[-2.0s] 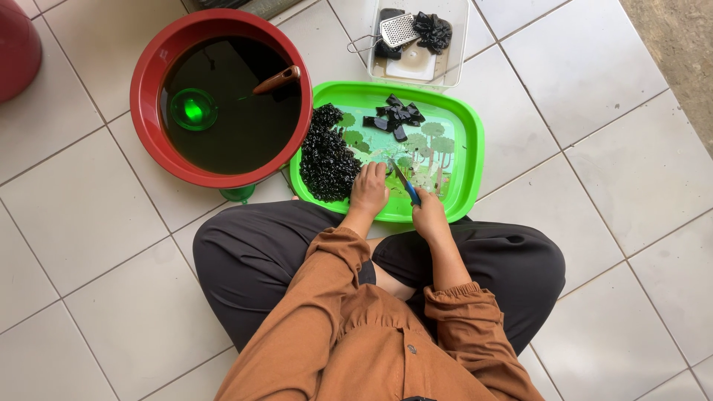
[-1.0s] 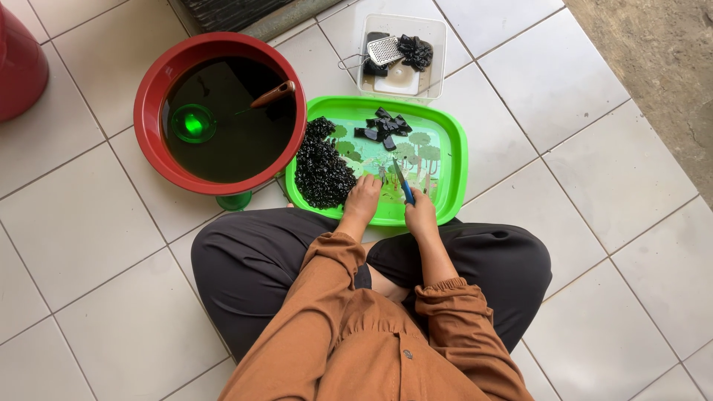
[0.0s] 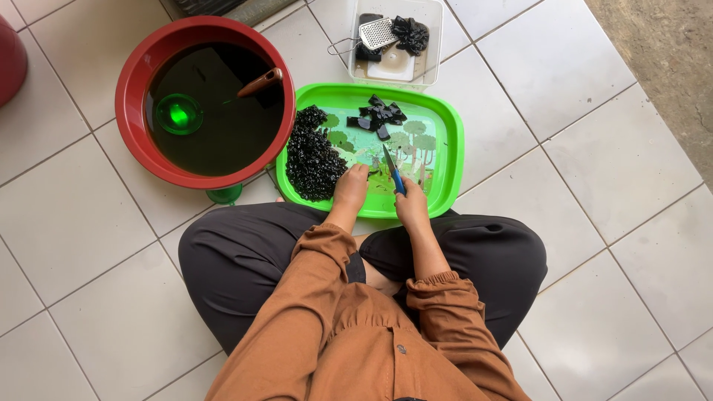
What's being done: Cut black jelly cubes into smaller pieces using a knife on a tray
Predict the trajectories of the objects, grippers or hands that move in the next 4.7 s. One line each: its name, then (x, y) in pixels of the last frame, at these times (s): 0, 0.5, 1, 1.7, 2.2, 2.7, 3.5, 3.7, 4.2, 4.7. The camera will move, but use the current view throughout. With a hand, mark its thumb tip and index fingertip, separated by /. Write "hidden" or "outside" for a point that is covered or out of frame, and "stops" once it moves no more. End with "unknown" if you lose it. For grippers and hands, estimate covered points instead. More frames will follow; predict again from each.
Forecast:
small black jelly strip: (371, 174) (367, 174) (369, 175) (371, 173) (366, 177) (364, 155) (349, 162) (358, 158) (359, 164) (361, 165)
left hand: (366, 183)/(366, 173) (359, 177)/(361, 171) (358, 185)/(358, 180) (362, 181)/(364, 176) (362, 183)/(360, 173) (362, 155)/(367, 143) (348, 168)/(352, 153) (362, 163)/(366, 151) (361, 174)/(359, 161) (363, 172)/(359, 161)

